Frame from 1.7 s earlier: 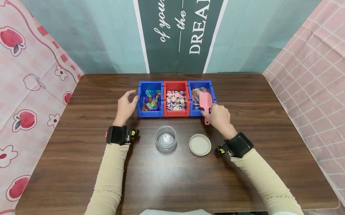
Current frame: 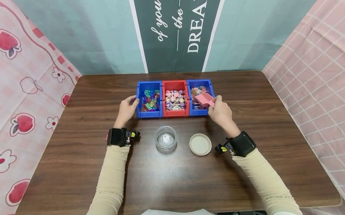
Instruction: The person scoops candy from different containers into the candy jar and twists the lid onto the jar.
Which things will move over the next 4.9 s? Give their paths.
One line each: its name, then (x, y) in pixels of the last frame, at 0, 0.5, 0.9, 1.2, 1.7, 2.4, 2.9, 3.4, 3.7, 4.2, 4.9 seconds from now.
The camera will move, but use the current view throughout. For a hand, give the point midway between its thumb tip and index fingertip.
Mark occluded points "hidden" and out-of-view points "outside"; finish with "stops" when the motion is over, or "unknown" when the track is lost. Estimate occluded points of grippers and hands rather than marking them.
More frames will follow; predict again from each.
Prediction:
pink plastic scoop: (207, 101) (209, 101) (208, 101) (208, 99) (208, 99) (205, 101) (203, 103) (199, 104) (200, 104) (202, 104) (203, 103)
right hand: (217, 104) (218, 101) (218, 98) (217, 94) (216, 92) (213, 93) (208, 97) (210, 102) (212, 103) (215, 105) (214, 106)

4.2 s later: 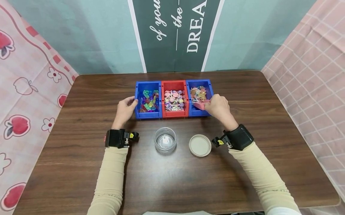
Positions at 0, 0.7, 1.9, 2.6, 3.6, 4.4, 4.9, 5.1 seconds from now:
left hand: (138, 98) (139, 98) (139, 98) (138, 98) (137, 97) (162, 120) (169, 139) (170, 139)

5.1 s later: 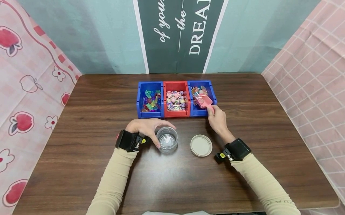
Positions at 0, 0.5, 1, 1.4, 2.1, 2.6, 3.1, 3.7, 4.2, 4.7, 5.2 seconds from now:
pink plastic scoop: (206, 103) (206, 103) (206, 102) (207, 102) (209, 102) (210, 102) (210, 101) (204, 110) (202, 121) stops
clear candy jar: (167, 140) (173, 135) (177, 130) (177, 130) (178, 128) stops
left hand: (172, 139) (178, 134) (182, 129) (182, 128) (181, 127) stops
right hand: (213, 107) (214, 107) (214, 106) (215, 106) (218, 106) (219, 107) (220, 106) (216, 114) (214, 123) stops

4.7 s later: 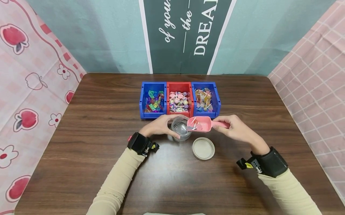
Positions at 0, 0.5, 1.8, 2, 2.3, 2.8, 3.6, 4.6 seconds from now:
pink plastic scoop: (205, 124) (204, 123) (204, 123) (204, 123) (204, 123) (205, 123) (208, 120) (216, 106)
left hand: (186, 128) (186, 127) (186, 127) (186, 128) (186, 127) (176, 118) (136, 92) (143, 96)
right hand: (217, 128) (217, 127) (215, 125) (215, 125) (216, 126) (217, 126) (221, 123) (229, 106)

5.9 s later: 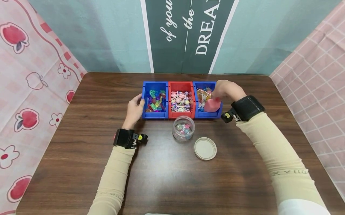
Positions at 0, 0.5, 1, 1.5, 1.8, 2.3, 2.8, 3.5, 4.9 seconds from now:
right hand: (221, 98) (219, 98) (220, 97) (219, 98) (219, 98) (219, 99) (216, 106) (219, 111) (220, 110)

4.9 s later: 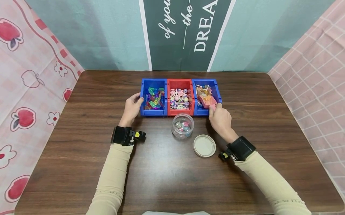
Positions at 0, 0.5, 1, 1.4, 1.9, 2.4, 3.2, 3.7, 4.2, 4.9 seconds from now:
pink plastic scoop: (210, 103) (212, 102) (213, 102) (213, 103) (213, 102) (210, 108) (205, 122) (205, 122) stops
right hand: (219, 108) (221, 107) (222, 107) (222, 107) (223, 107) (223, 113) (218, 127) (218, 126) (217, 123) (214, 122)

